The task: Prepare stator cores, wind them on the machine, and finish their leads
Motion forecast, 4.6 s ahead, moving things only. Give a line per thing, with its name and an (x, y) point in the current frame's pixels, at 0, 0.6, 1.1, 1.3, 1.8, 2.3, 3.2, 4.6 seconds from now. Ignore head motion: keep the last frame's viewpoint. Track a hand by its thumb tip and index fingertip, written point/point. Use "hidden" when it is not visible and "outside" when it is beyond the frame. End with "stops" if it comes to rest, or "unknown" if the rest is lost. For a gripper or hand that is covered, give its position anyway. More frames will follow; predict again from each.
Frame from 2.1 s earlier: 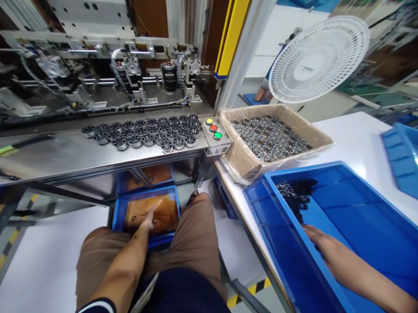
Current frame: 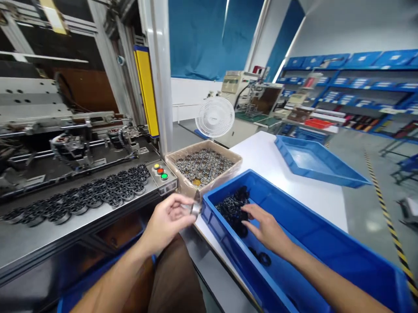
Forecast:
bare steel stator core: (195, 209) (201, 284) (202, 284) (201, 282) (201, 284) (186, 249) (189, 282) (192, 295)
black plastic insulator cap: hidden (209, 290) (210, 290) (209, 286) (209, 288) (186, 256) hidden hidden
black plastic insulator cap: hidden hidden hidden hidden hidden hidden (200, 289) (200, 303)
left hand: (196, 210)/(195, 203) outside/(207, 263) outside/(210, 266) outside/(209, 265) outside/(211, 266) (184, 258)/(188, 236) outside/(198, 258) outside/(205, 272)
right hand: (245, 220)/(240, 210) (216, 295)/(212, 276) (219, 297)/(212, 282) (215, 296)/(210, 276) (213, 303)/(211, 276) (258, 230)/(259, 222) (212, 279)/(208, 273) outside/(199, 291)

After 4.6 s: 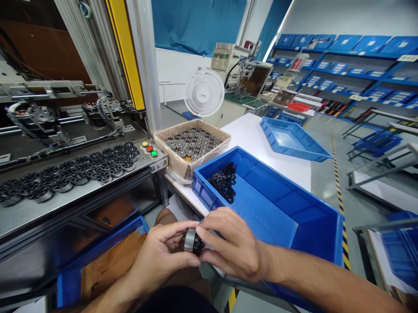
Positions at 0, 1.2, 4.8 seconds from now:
left hand: (202, 262)/(201, 225) (193, 254)/(199, 225) outside
right hand: (204, 255)/(196, 234) (192, 259)/(188, 220) outside

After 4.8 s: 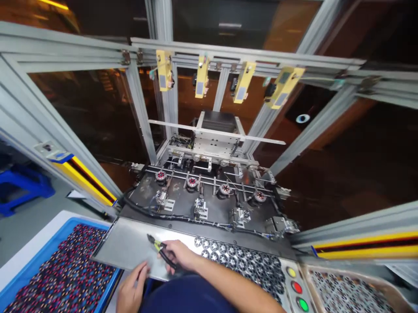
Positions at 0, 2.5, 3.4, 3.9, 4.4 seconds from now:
green and black wire cutters: (160, 249) (165, 204) (183, 195) (213, 209) (222, 205)
left hand: (147, 269)/(151, 263) (165, 251)/(163, 243) (166, 252)/(164, 247) stops
right hand: (164, 245)/(156, 256) (162, 202)/(160, 195) (182, 190)/(182, 189) (213, 208)/(208, 202) (223, 203)/(221, 200)

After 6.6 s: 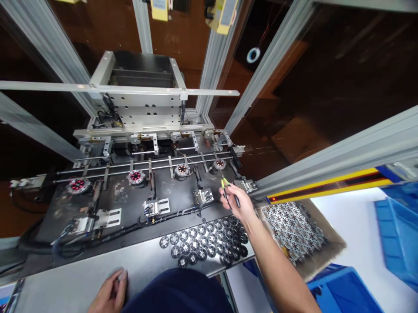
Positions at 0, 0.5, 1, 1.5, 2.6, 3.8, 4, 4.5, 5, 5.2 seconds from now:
green and black wire cutters: (226, 187) (140, 266) (132, 261) stops
wound stator with red wire: (78, 185) (78, 185) (78, 185) (77, 186) (89, 182) (36, 312) outside (66, 298) (75, 282) (75, 282)
wound stator with red wire: (136, 177) (136, 177) (136, 177) (134, 175) (140, 175) (142, 282) (140, 288) (106, 287) (95, 278) (95, 278)
left hand: (124, 279)/(125, 273) (130, 273)/(133, 275) (127, 279)/(127, 276) (62, 195)/(60, 182) (85, 186)/(88, 178) unknown
right hand: (229, 189)/(224, 187) (139, 297)/(134, 275) (139, 290)/(133, 271) (130, 185)/(123, 178) (131, 181)/(128, 175) (137, 308)/outside outside (97, 306)/(98, 297) (147, 253)/(145, 243) (211, 174)/(208, 170)

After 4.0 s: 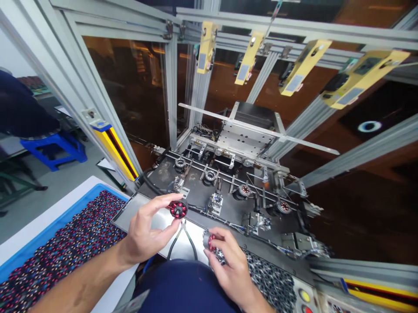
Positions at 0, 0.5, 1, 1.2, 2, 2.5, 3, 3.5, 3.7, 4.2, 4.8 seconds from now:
wound stator with red wire: (178, 210) (147, 220) (151, 215) stops
wound stator with red wire: (209, 241) (165, 232) (161, 222) stops
wound stator with copper wire: (245, 190) (245, 190) (245, 190) (245, 190) (246, 193) (246, 193) (234, 193) (142, 229) (143, 224) stops
wound stator with copper wire: (283, 206) (283, 206) (283, 206) (281, 209) (278, 210) (279, 211) (288, 208) (173, 234) (156, 231) stops
stator core with black caps: hidden hidden hidden hidden hidden hidden hidden hidden hidden (218, 265) (201, 263)
left hand: (175, 220)/(170, 201) (152, 218)/(147, 210) (167, 209)/(162, 192) (220, 193)/(226, 182) (244, 196)/(248, 192) (246, 197)/(249, 193) (237, 200)/(240, 199) (142, 231)/(146, 229) (142, 229)/(146, 225) (156, 245)/(159, 236) (186, 257)/(190, 244)
right hand: (210, 253)/(206, 248) (161, 238)/(162, 233) (210, 227)/(209, 221) (279, 209)/(276, 205) (281, 212)/(281, 205) (281, 210)/(280, 205) (288, 206)/(288, 204) (178, 241)/(173, 238) (159, 239)/(155, 236) (216, 274)/(212, 267) (200, 273)/(198, 260)

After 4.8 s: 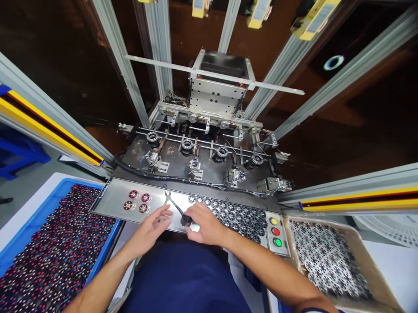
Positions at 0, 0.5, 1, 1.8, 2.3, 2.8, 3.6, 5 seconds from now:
stator core with black caps: (187, 221) (169, 223) (169, 229) (150, 132) (154, 137) (154, 139) (153, 137) (158, 136)
left hand: (169, 220)/(173, 209) (160, 224)/(168, 213) (168, 235)/(174, 218) (125, 196)/(117, 189) (133, 199)/(120, 192) (135, 198)/(123, 191) (135, 197)/(122, 190) (194, 216)/(194, 211)
right hand: (186, 228)/(184, 219) (174, 228)/(167, 219) (178, 231)/(169, 230) (151, 139)/(152, 143) (150, 137)/(149, 134) (150, 140)/(151, 137) (160, 149)/(152, 138) (211, 226)/(205, 212)

